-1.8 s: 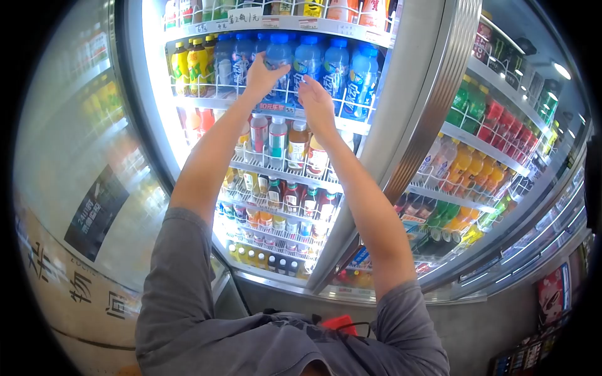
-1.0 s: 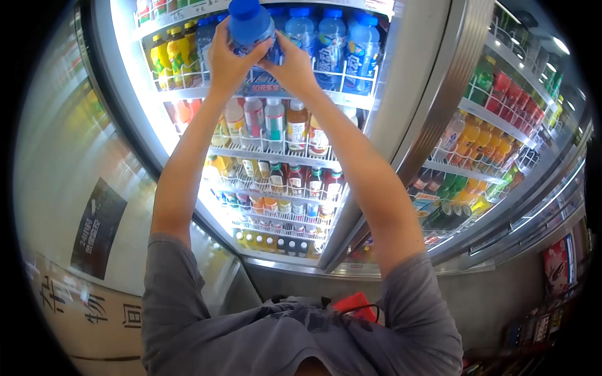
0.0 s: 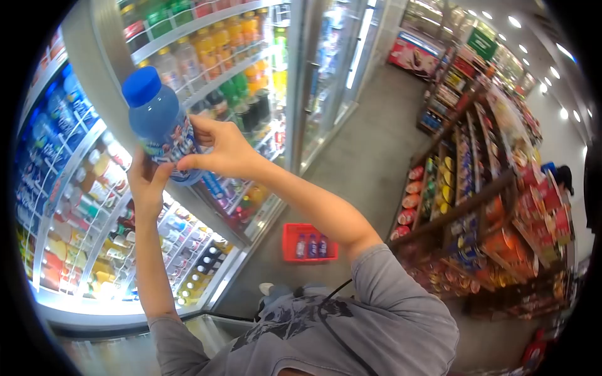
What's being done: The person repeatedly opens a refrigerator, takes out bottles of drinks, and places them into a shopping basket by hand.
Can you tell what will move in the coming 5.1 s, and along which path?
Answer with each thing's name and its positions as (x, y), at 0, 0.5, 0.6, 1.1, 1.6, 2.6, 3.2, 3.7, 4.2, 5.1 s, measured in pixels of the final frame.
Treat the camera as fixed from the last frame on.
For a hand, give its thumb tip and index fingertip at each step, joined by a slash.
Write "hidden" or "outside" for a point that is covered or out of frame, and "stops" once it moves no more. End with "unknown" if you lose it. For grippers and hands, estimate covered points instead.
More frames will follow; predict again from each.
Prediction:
blue sports drink bottle with cartoon label: (165, 129) (345, 174) (352, 182) (327, 202) (316, 219) (294, 242) stops
left hand: (169, 163)/(156, 134) (340, 185)/(333, 166) (346, 191)/(339, 175) (328, 207)/(324, 199) (316, 223)/(311, 220) (296, 244)/(293, 246) (294, 248)/(291, 249) (295, 242)/(293, 243) (292, 222)/(290, 219) (171, 194)/(173, 181)
right hand: (182, 173)/(178, 121) (355, 198)/(362, 170) (360, 202)/(368, 178) (329, 212)/(334, 201) (316, 224)/(321, 218) (295, 244)/(298, 244) (294, 247)/(298, 246) (298, 241)/(301, 241) (301, 219)/(299, 218) (202, 180)/(192, 171)

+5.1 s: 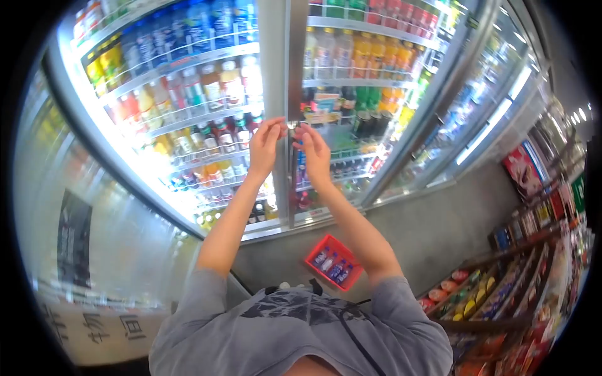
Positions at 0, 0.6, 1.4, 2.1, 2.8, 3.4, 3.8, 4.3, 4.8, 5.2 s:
blue sports drink bottle with lime label: (199, 28) (199, 28) (196, 25) (196, 22) (193, 13) (294, 29) (407, 116) (421, 211) (369, 233) (345, 249)
left hand: (277, 127)/(284, 120) (184, 86)/(185, 78) (187, 29)/(178, 25) (201, 28)/(187, 24) (198, 25)/(181, 11) (293, 31)/(284, 10) (395, 139)/(399, 93) (412, 225)/(418, 195) (361, 244)/(364, 231) (341, 255)/(342, 246)
right hand: (305, 135)/(301, 126) (212, 79)/(215, 71) (198, 27)/(212, 16) (195, 36)/(209, 15) (194, 31)/(205, 2) (284, 37)/(316, 9) (399, 126)/(430, 110) (417, 220)/(438, 214) (365, 241)/(375, 241) (343, 252)/(350, 253)

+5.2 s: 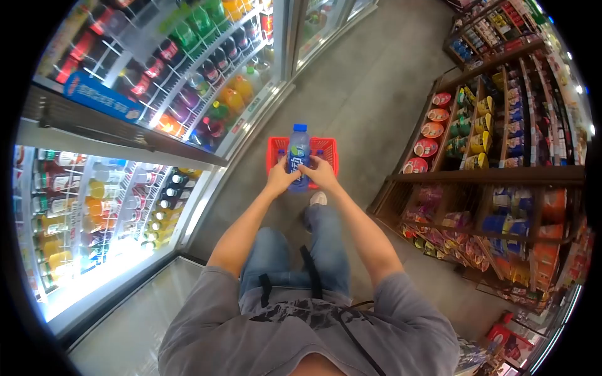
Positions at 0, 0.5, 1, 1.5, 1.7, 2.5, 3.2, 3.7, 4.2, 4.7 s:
blue sports drink bottle with lime label: (298, 158) (290, 161) (284, 164) (280, 163) (279, 162) (278, 168) stops
left hand: (300, 171)/(292, 156) (292, 169)/(287, 162) (285, 170)/(280, 166) (281, 170)/(274, 167) (280, 170)/(273, 166) (273, 184)/(266, 178) (100, 219)/(100, 186) unknown
right hand: (299, 167)/(310, 157) (290, 165)/(296, 161) (284, 169)/(287, 169) (280, 168)/(284, 167) (278, 167)/(283, 167) (289, 170)/(292, 168) (115, 218)/(118, 167) unknown

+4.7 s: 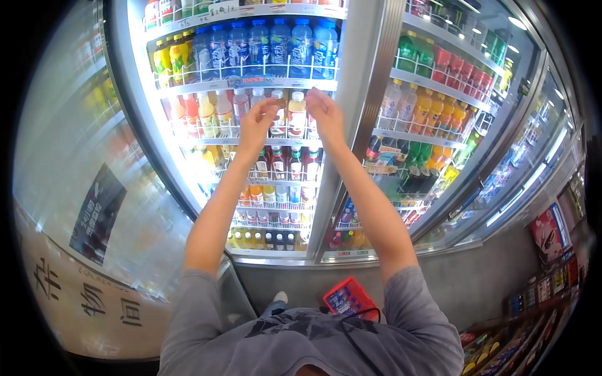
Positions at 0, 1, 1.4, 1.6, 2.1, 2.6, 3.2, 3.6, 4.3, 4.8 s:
blue sports drink bottle with lemon label: (325, 49) (324, 41) (325, 41) (322, 40) (318, 50) (318, 41) (461, 163) (488, 251) (404, 290) (370, 296)
left hand: (274, 108)/(275, 100) (312, 43)/(310, 40) (316, 44)/(317, 43) (315, 47)/(315, 44) (313, 58)/(307, 42) (299, 55)/(292, 39) (444, 172)/(453, 136) (477, 260)/(489, 231) (398, 291)/(403, 282) (368, 296)/(366, 290)
right hand: (310, 100)/(313, 90) (316, 48)/(341, 48) (312, 48)/(338, 47) (313, 49)/(335, 47) (312, 59)/(332, 43) (314, 62)/(340, 43) (456, 166)/(472, 153) (486, 253)/(498, 246) (399, 296)/(407, 292) (366, 299)/(372, 297)

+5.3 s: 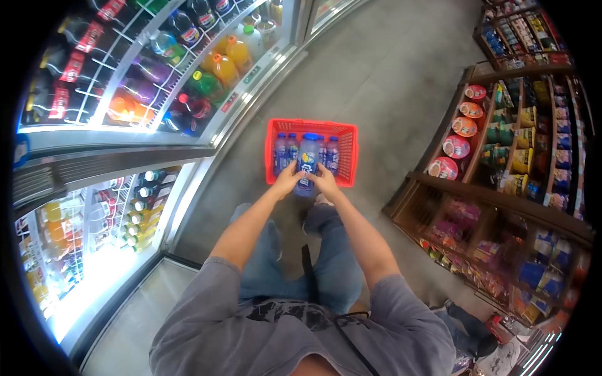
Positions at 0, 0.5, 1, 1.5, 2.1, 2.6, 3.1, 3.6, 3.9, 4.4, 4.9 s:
blue sports drink bottle with lemon label: (307, 164) (298, 153) (298, 154) stops
left hand: (305, 172)/(298, 160) (299, 158)/(291, 151) (297, 160)/(291, 152) (296, 167)/(286, 156) (305, 120)/(292, 100) unknown
right hand: (306, 175)/(312, 162) (298, 159)/(306, 151) (298, 161)/(304, 156) (304, 159)/(314, 152) (371, 133)/(361, 122) unknown

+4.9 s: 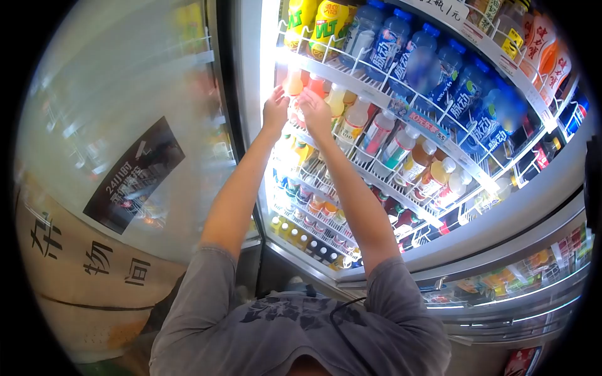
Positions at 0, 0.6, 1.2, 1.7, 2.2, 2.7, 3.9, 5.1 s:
pink juice bottle with white cap: (294, 86) (290, 85) (280, 86) (293, 88) (328, 116) (405, 202) outside (349, 344)
left hand: (288, 98)/(281, 87) (293, 91)/(277, 78) (288, 95)/(271, 82) (299, 100)/(281, 82) (329, 119)/(325, 100) (406, 213)/(406, 182) outside/(404, 374) (346, 345)/(348, 342)
right hand: (301, 99)/(305, 90) (289, 75)/(296, 69) (278, 84)/(287, 69) (297, 90)/(305, 70) (333, 145)/(338, 119) (394, 230)/(413, 203) outside (346, 346)/(349, 346)

